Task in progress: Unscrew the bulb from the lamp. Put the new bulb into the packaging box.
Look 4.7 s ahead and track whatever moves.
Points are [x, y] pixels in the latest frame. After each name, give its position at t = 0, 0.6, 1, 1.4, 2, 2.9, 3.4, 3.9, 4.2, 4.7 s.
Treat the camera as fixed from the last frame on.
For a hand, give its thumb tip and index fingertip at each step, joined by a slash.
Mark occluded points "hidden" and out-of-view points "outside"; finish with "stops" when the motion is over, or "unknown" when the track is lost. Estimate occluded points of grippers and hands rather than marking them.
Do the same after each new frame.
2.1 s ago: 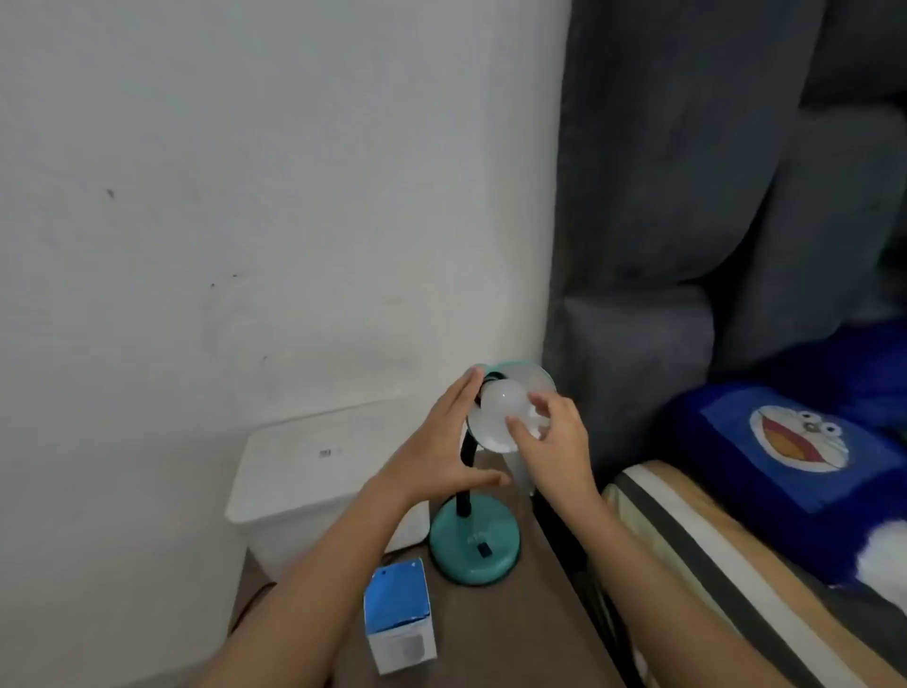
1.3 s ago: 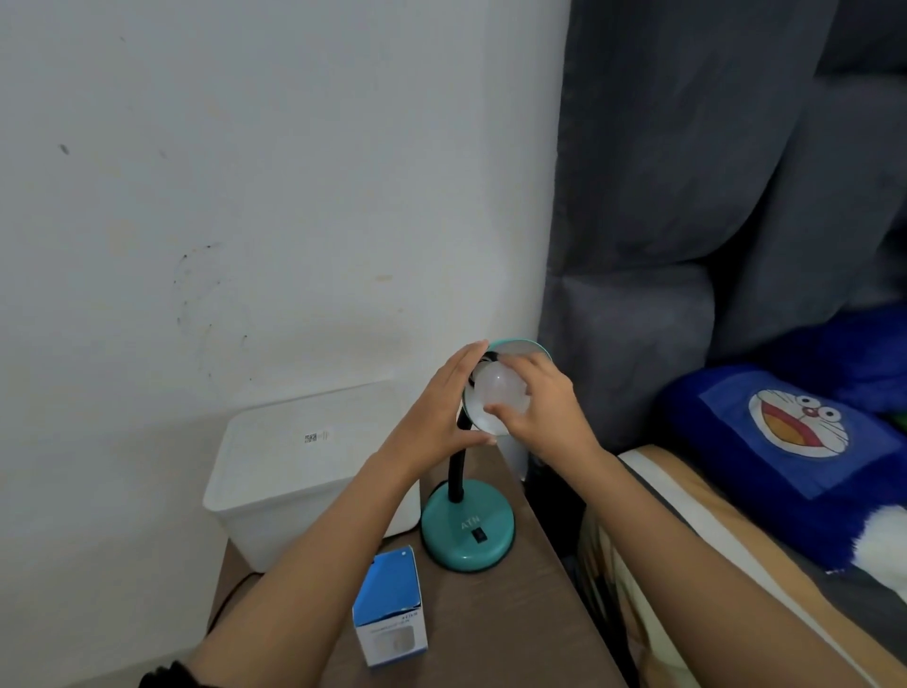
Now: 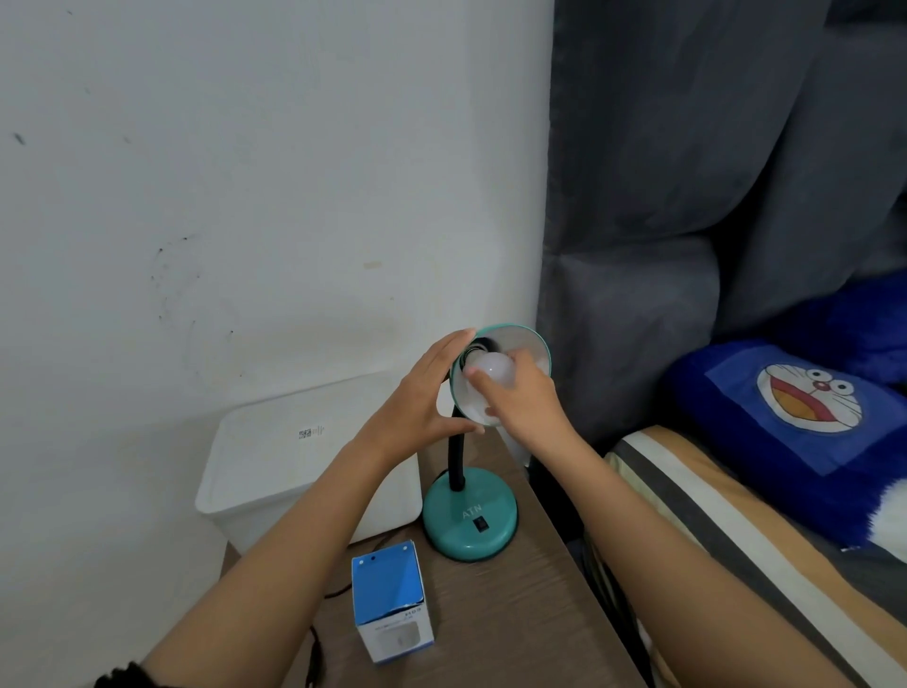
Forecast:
white light bulb: [490, 372] [492, 378] [494, 375] [490, 377] [492, 379] [560, 426] [504, 616] [490, 615] [479, 644] [479, 644]
left hand: [488, 428]/[470, 331] [493, 432]/[477, 332] [488, 434]/[470, 335] [487, 433]/[469, 334] [491, 434]/[473, 334] [489, 432]/[474, 329] [490, 436]/[467, 331] [485, 427]/[457, 336] [407, 517]/[400, 457] [395, 629]/[369, 541]
right hand: [465, 365]/[494, 352] [493, 401]/[477, 343] [467, 374]/[501, 347] [464, 382]/[500, 338] [500, 412]/[475, 356] [535, 444]/[558, 396] [483, 633]/[503, 578] [466, 627]/[492, 575] [441, 566]/[447, 530] [391, 605]/[391, 539]

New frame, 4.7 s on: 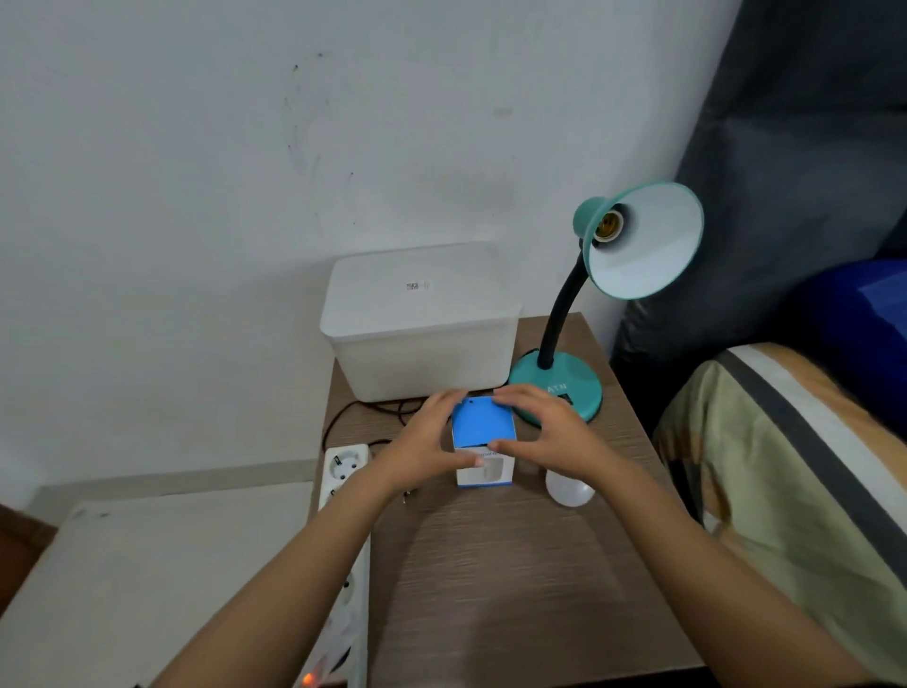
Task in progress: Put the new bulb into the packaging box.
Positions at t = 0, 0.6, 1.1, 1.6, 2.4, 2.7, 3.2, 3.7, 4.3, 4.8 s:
white light bulb: hidden [482, 429] [482, 429] [482, 427] [488, 421] [489, 426] [530, 434] [542, 359] [531, 377] [525, 421]
right hand: [488, 439]/[490, 389] [495, 394]/[490, 385] [486, 342]/[498, 377] [473, 427]/[479, 394] [472, 433]/[471, 385] [470, 455]/[466, 400] [518, 462]/[531, 424] [516, 357]/[530, 350] [507, 375]/[514, 366] [499, 443]/[509, 406]

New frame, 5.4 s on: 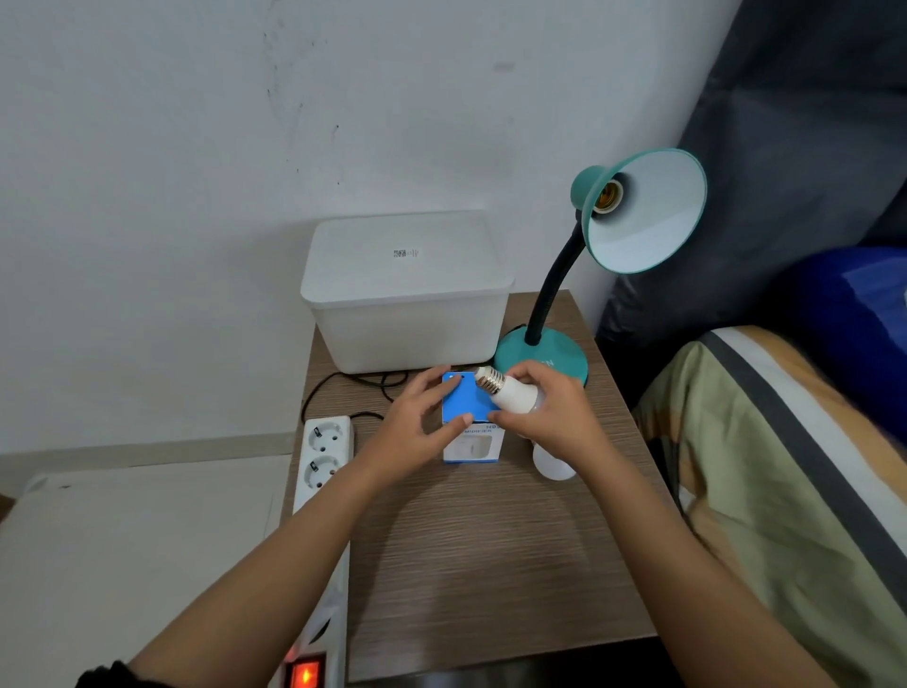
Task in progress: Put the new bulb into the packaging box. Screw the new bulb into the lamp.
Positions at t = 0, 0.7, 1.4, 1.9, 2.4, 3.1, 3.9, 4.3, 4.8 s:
white light bulb: [516, 394] [612, 362] [645, 213] [632, 211] [633, 204] [638, 211] [635, 205] [644, 205] [643, 200]
left hand: [470, 415]/[459, 374] [491, 385]/[482, 325] [623, 274]/[642, 144] [615, 263]/[640, 148] [611, 270]/[639, 148] stops
right hand: [488, 412]/[499, 378] [585, 361]/[612, 334] [616, 213]/[649, 186] [615, 233]/[641, 190] [609, 212]/[646, 169] [613, 220]/[663, 182] [610, 217]/[658, 170] [638, 180]/[666, 220] [626, 192]/[665, 196]

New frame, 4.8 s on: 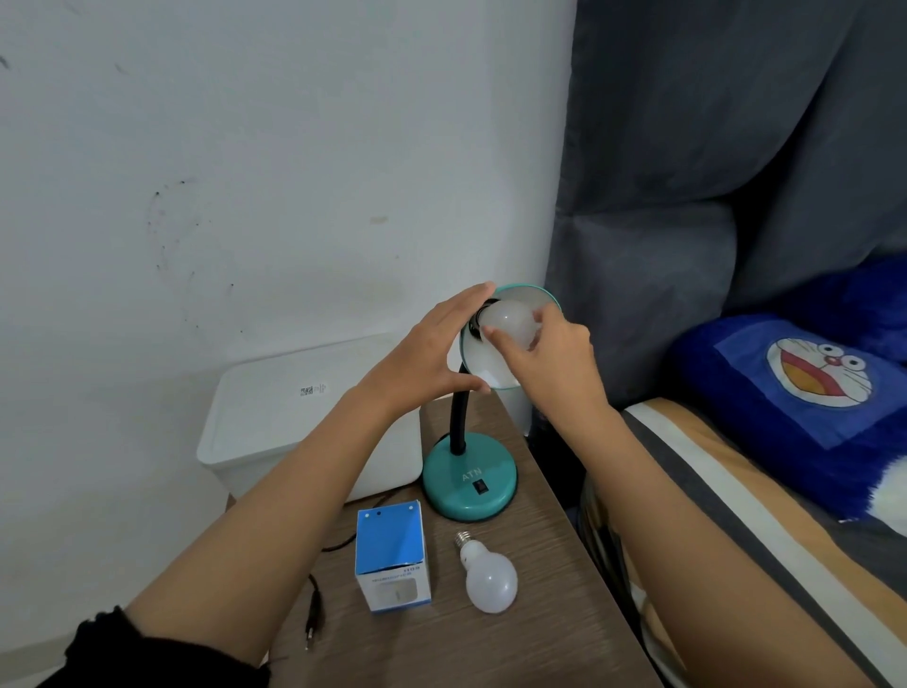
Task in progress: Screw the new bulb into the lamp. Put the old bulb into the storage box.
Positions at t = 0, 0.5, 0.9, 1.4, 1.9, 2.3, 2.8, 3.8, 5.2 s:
white storage box lid: [310, 393] [310, 393] [310, 393] [310, 393] [310, 393] [310, 393] [310, 393] [310, 393] [264, 382]
left hand: [489, 390]/[489, 285] [490, 389]/[489, 282] [490, 390]/[491, 286] [491, 388]/[490, 286] [492, 387]/[488, 286] [491, 388]/[489, 285] [491, 386]/[490, 285] [418, 374]/[412, 311] [179, 422]/[157, 383]
right hand: [487, 324]/[528, 317] [481, 345]/[522, 298] [487, 323]/[522, 359] [482, 356]/[508, 302] [485, 359]/[502, 299] [480, 359]/[502, 302] [487, 358]/[502, 301] [462, 323]/[461, 290] [328, 393]/[394, 335]

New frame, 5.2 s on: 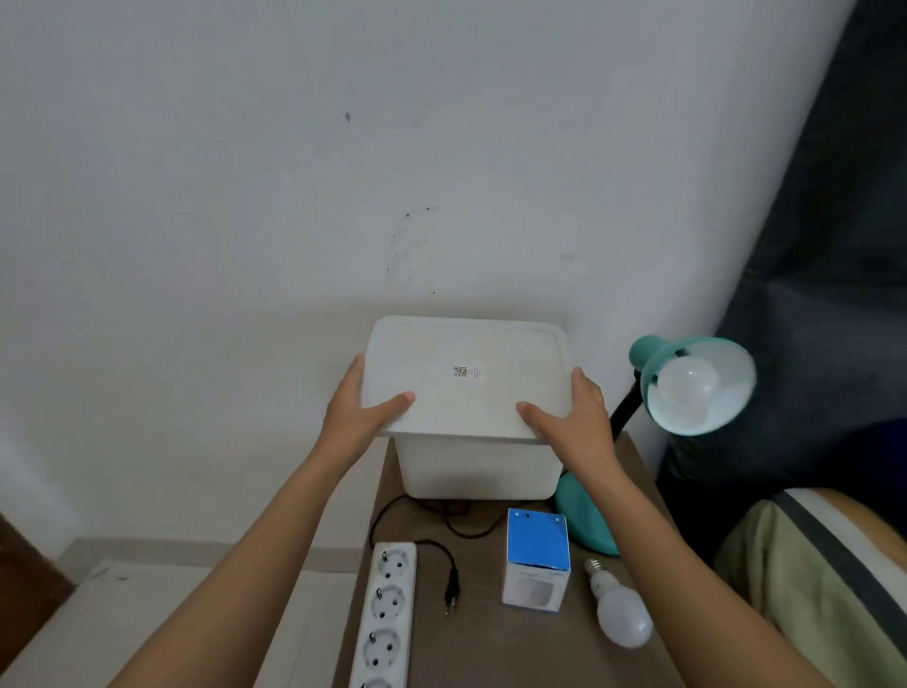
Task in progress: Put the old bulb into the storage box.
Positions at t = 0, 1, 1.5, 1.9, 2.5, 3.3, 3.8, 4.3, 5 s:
white light bulb: [619, 609] [619, 609] [619, 609] [620, 596] [609, 514] [506, 400] [499, 410] [508, 420] [508, 420]
white storage box lid: [466, 376] outside outside outside outside outside outside outside outside
left hand: [416, 392]/[393, 359] outside outside outside/[461, 637] [513, 548]/[493, 541] [482, 408]/[463, 416] [471, 412]/[453, 419] [489, 428]/[464, 442] outside/[434, 683]
right hand: [519, 397]/[577, 361] outside outside [613, 609]/[640, 567] [593, 534]/[624, 491] [493, 405]/[512, 398] [490, 406]/[510, 404] [553, 424]/[563, 417] outside

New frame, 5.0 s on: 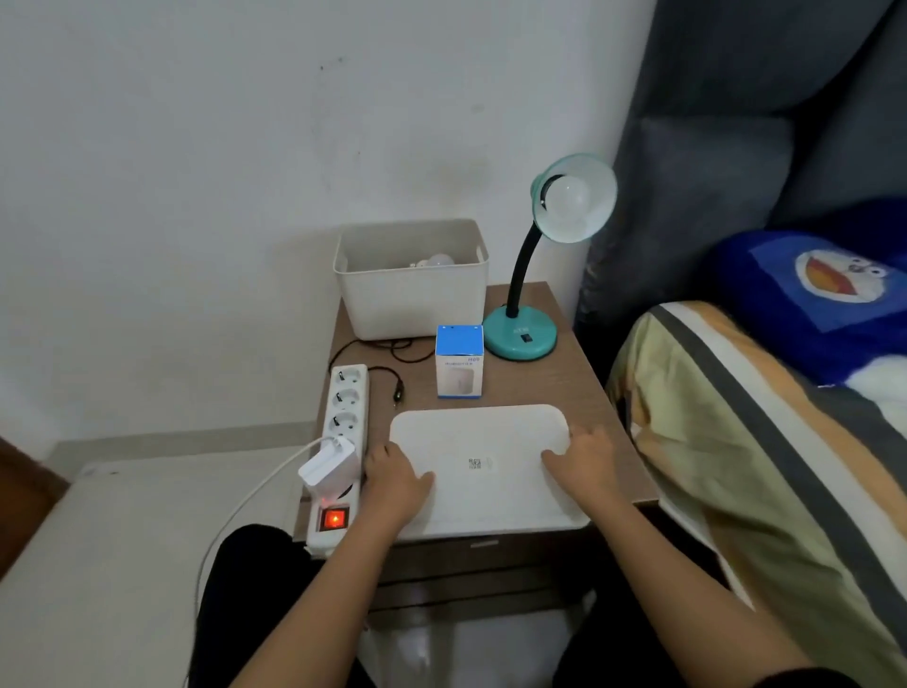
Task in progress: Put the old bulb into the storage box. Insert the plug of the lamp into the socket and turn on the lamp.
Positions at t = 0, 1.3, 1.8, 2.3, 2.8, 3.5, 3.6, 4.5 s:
white storage box lid: [485, 468] [415, 271] [412, 252] [411, 245] stops
left hand: [433, 467]/[386, 441] [364, 266]/[336, 258] [365, 245]/[344, 235] [366, 238]/[339, 227] [367, 239]/[343, 231] [339, 304]/[323, 299] [344, 341]/[327, 331] [365, 388]/[349, 366]
right hand: [545, 449]/[568, 434] [470, 262]/[484, 260] [455, 240]/[481, 227] [457, 233]/[483, 223] [460, 234]/[482, 225] [394, 281]/[396, 264] [381, 307]/[379, 292] [392, 370]/[387, 373]

